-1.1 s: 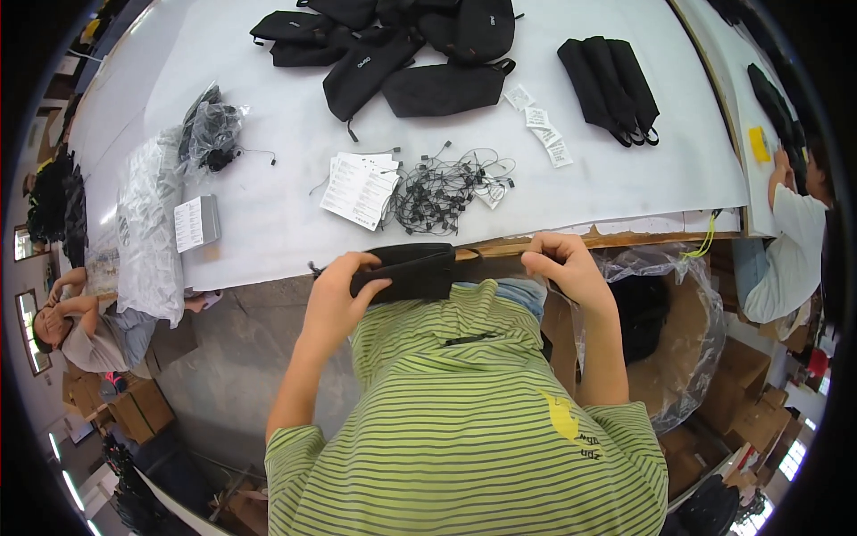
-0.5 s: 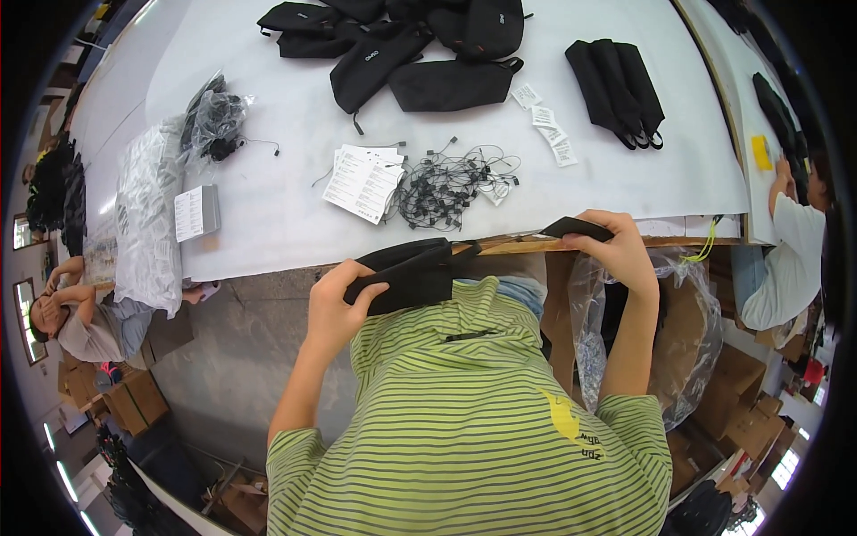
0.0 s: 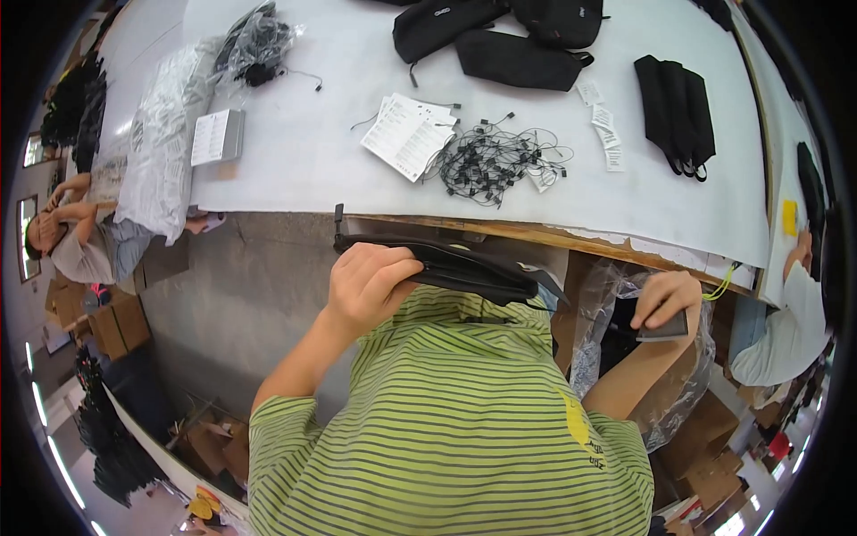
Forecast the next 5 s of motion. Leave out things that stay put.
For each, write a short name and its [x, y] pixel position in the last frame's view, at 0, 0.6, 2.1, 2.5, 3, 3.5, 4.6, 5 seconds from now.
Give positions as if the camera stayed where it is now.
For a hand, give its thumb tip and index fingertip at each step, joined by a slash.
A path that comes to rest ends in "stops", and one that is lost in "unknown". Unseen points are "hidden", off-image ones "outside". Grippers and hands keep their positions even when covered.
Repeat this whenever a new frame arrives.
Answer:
black zippered pouch: [442, 269] [453, 305] [459, 312] [467, 275] [487, 272] [537, 266] [539, 281] [536, 284]
dark gray hang tag: [663, 326] [663, 372] [668, 360] [671, 231] [598, 192] [572, 237] [551, 259] hidden
left hand: [419, 273]/[414, 261] [425, 310]/[436, 296] [428, 328]/[433, 314] [447, 299]/[445, 283] [465, 297]/[465, 284] [508, 283]/[519, 265] [523, 282]/[540, 269] [523, 293]/[532, 276]
right hand: [659, 324]/[650, 319] [675, 370]/[649, 371] [665, 361]/[659, 358] [671, 234]/[657, 222] [606, 190]/[597, 211] [584, 249]/[593, 256] [566, 267]/[580, 268] [552, 309]/[566, 287]

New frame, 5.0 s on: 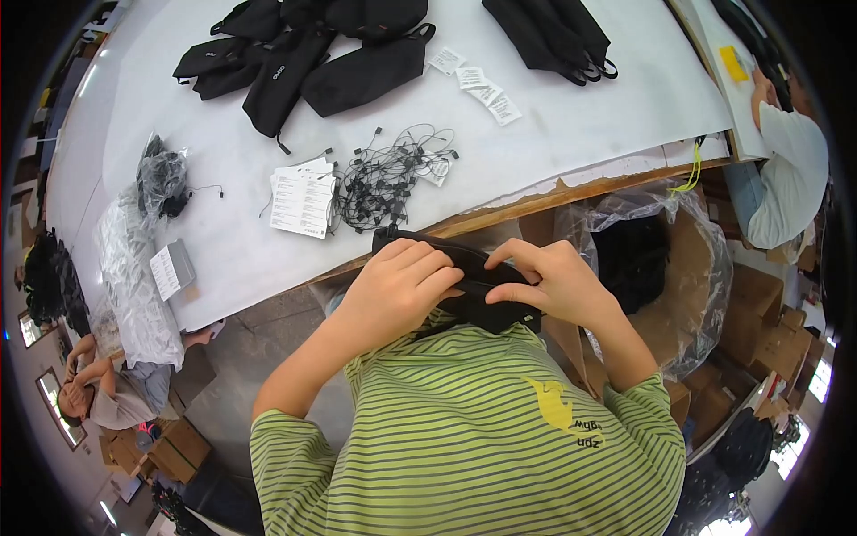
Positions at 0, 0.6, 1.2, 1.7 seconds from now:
black zippered pouch: [462, 281] [464, 272] [431, 180] [361, 179]
left hand: [453, 295]/[451, 277] [477, 76]/[483, 65] [367, 168]/[301, 124] [352, 184]/[341, 161]
right hand: [490, 297]/[498, 268] [510, 304]/[522, 286] [484, 230]/[496, 220] [453, 195]/[446, 182]

